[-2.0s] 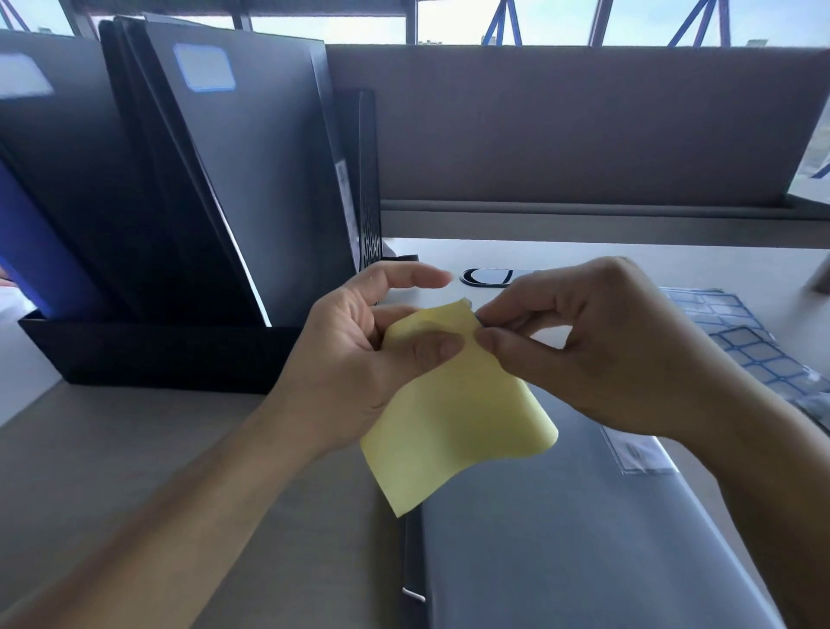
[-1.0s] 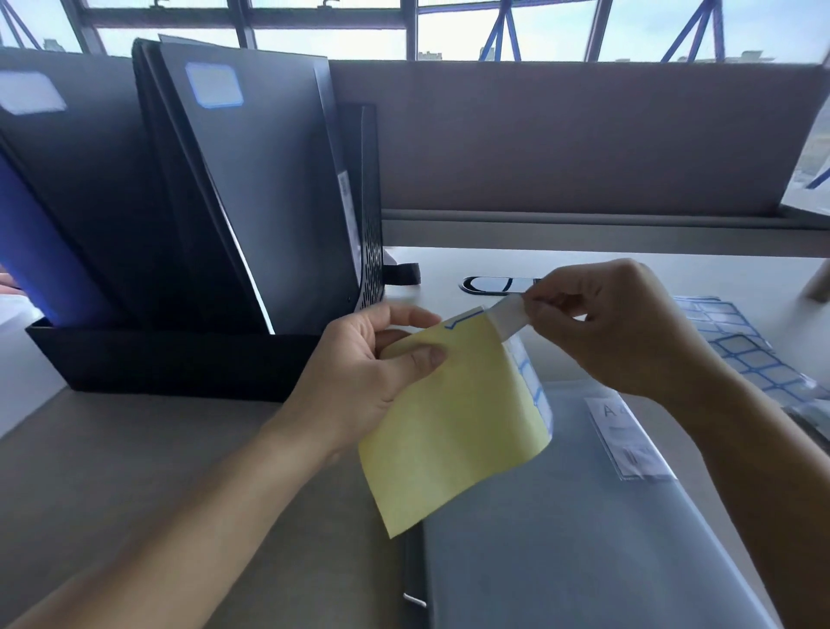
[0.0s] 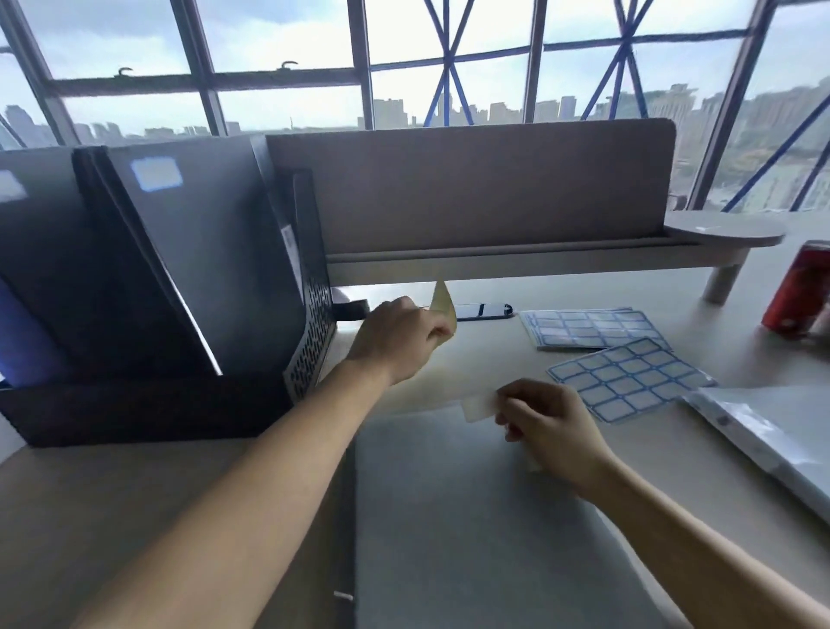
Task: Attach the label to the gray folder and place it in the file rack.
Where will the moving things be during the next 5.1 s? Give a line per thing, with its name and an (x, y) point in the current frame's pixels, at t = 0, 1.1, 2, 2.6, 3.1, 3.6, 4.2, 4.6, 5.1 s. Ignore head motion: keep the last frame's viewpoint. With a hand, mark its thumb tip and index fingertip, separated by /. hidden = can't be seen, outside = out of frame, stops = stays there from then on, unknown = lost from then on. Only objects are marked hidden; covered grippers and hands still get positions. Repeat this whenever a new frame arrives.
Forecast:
yellow-backed label sheet: (442, 305) (418, 365) stops
blue-bordered white label: (481, 406) (381, 377) (378, 400) stops
translucent gray A4 folder: (486, 538) (486, 538) (486, 538) (486, 538) (449, 522) stops
left hand: (440, 332)/(449, 334) (371, 374)/(367, 358) (348, 403)/(357, 387) (367, 420)/(381, 400) (363, 426)/(378, 394) (362, 426)/(379, 394) (371, 417)/(378, 388) (373, 401)/(374, 393) (374, 392)/(373, 397)
right hand: (505, 405)/(492, 410) (408, 366)/(393, 372) (397, 397)/(390, 401) (396, 401)/(396, 406) stops

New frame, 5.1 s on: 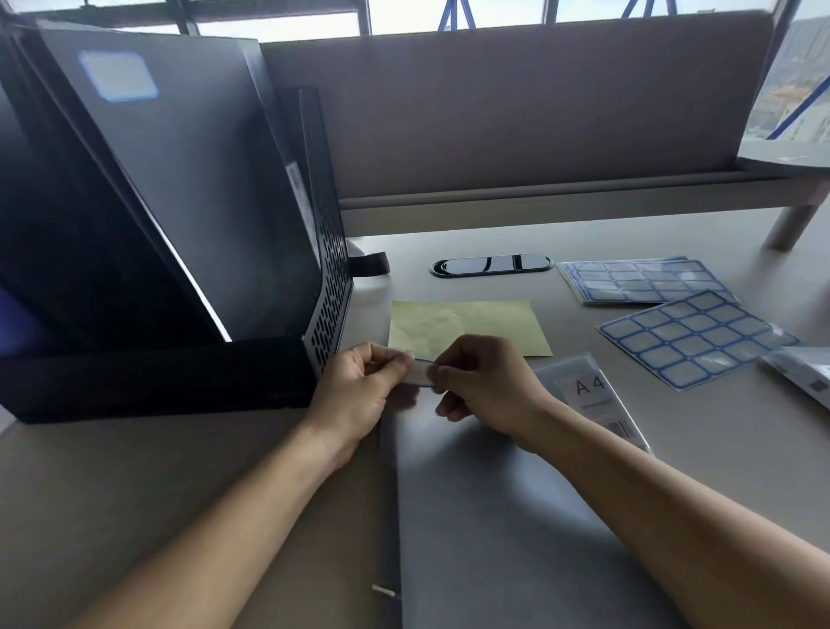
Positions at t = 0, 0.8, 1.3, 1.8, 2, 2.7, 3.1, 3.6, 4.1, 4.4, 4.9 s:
left hand: (409, 358)/(407, 363) (421, 359)/(429, 379) (416, 354)/(425, 379) (423, 353)/(432, 386) (419, 355)/(432, 381) (417, 354)/(427, 382) (421, 352)/(436, 381) (437, 369)/(441, 384) (411, 344)/(441, 389) (413, 347)/(446, 402) (415, 352)/(440, 392)
right hand: (435, 372)/(437, 376) (430, 372)/(438, 376) (426, 374)/(434, 379) (426, 373)/(434, 378) (431, 371)/(437, 360) (435, 358)/(440, 360) (433, 364)/(437, 369) (430, 379)/(434, 367) (423, 386)/(449, 381) (425, 370)/(445, 383) (429, 363)/(445, 377)

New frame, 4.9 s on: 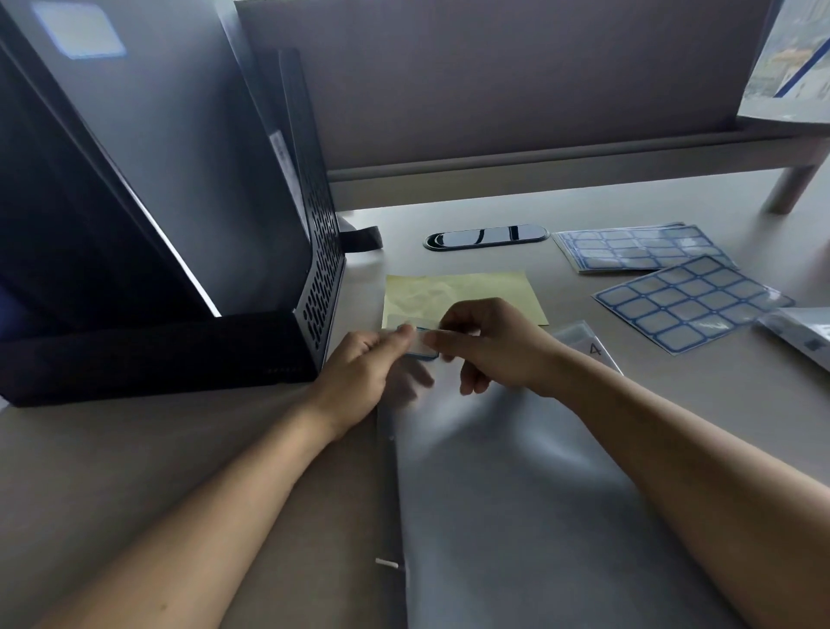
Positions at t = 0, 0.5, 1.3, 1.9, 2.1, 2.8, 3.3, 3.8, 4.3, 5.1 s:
blue-bordered white label: (418, 342) (416, 339) (415, 342) (422, 365) (422, 365) (329, 255) outside outside outside outside
translucent gray A4 folder: (525, 489) (528, 484) (528, 485) (558, 499) (558, 499) (507, 459) (462, 263) (384, 83) outside (179, 15)
black folder with label: (178, 153) (178, 153) (178, 153) (178, 153) (178, 153) (178, 153) (165, 155) (163, 151) outside outside
left hand: (409, 322)/(435, 361) (420, 334)/(428, 361) (418, 321)/(432, 352) (413, 375)/(389, 346) (441, 442)/(409, 389) (328, 367)/(299, 304) (174, 198)/(86, 175) (71, 94)/(96, 135) outside outside
right hand: (424, 333)/(441, 347) (422, 350)/(453, 345) (417, 343)/(442, 351) (561, 326)/(565, 308) (606, 380)/(634, 365) (568, 332)/(558, 289) (587, 144)/outside outside outside outside

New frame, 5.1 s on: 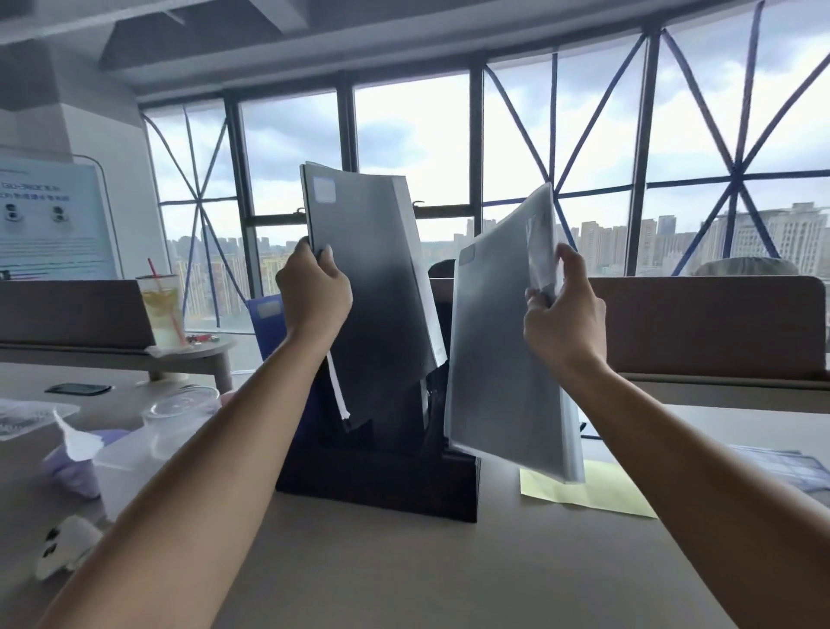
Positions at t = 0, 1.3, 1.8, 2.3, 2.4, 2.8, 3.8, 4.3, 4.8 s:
blue-bordered white label: (467, 253) (464, 256) (385, 240) (323, 240) (335, 229) (427, 244) (436, 306) (419, 307) (419, 307)
translucent gray A4 folder: (506, 344) (506, 352) (451, 347) (394, 340) (394, 334) (439, 337) (448, 364) (438, 364) (452, 368)
black folder with label: (372, 288) (407, 360) (424, 376) (445, 395) (450, 400) (473, 421) stops
left hand: (318, 246)/(321, 256) (390, 337)/(360, 316) (385, 310)/(355, 298) (334, 341)/(338, 354) (337, 333)/(342, 348) (415, 340)/(418, 353) (440, 395)/(440, 396) (443, 431)/(441, 431) (716, 543)/(710, 549)
right hand: (541, 290)/(553, 243) (552, 310)/(567, 274) (513, 284)/(520, 325) (453, 271)/(471, 308) (446, 273)/(446, 289) (428, 295)/(448, 275) (439, 335)/(444, 324) (446, 371)/(444, 373) (824, 548)/outside

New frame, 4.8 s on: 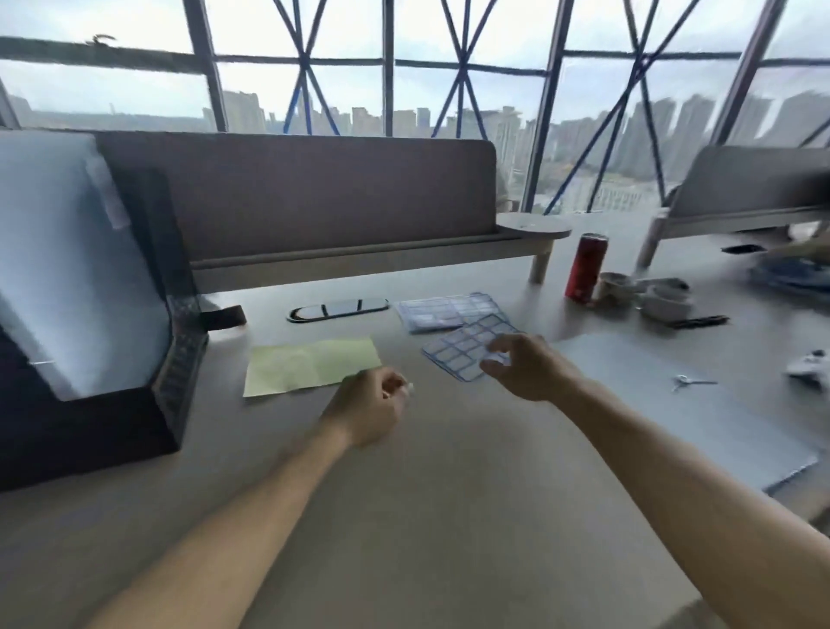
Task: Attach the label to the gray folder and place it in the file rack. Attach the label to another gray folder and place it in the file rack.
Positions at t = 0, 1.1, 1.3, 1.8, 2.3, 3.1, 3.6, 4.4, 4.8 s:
yellow-backed label sheet: (313, 366) (313, 366) (313, 366) (313, 366) (313, 366) (313, 366) (314, 365) (336, 366) (356, 302)
gray folder with string clasp: (674, 402) (630, 402) (570, 414) (426, 480) (353, 439) stops
left hand: (410, 384)/(408, 390) (508, 399)/(498, 382) (497, 336)/(507, 349) (347, 402)/(359, 404) (334, 393)/(308, 381) (356, 397)/(338, 386) (341, 395)/(318, 388) (299, 354)/(303, 339) (286, 337)/(279, 321)
right hand: (479, 361)/(485, 353) (574, 371)/(557, 329) (506, 381)/(500, 329) (404, 386)/(398, 365) (370, 415)/(364, 397) (355, 374)/(352, 350) (322, 382)/(340, 350) (333, 354)/(329, 344) (374, 285)/(359, 288)

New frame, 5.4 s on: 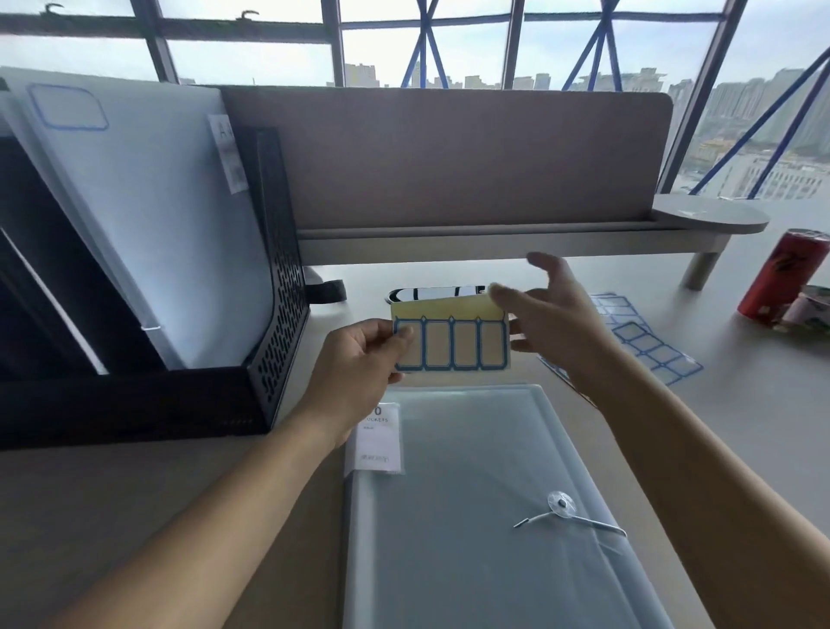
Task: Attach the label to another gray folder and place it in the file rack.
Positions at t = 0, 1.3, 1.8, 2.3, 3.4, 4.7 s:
yellow-backed label sheet: (451, 335) (460, 372) (451, 362) (459, 366) (471, 381) (479, 366)
left hand: (409, 330)/(418, 336) (431, 327)/(451, 346) (421, 327)/(433, 337) (427, 317)/(442, 339) (440, 329)/(445, 324) (432, 352)/(464, 320)
right hand: (491, 285)/(519, 259) (435, 358)/(438, 327) (440, 334)/(428, 329) (432, 342)/(442, 331) (436, 329)/(446, 319) (446, 333)/(454, 326)

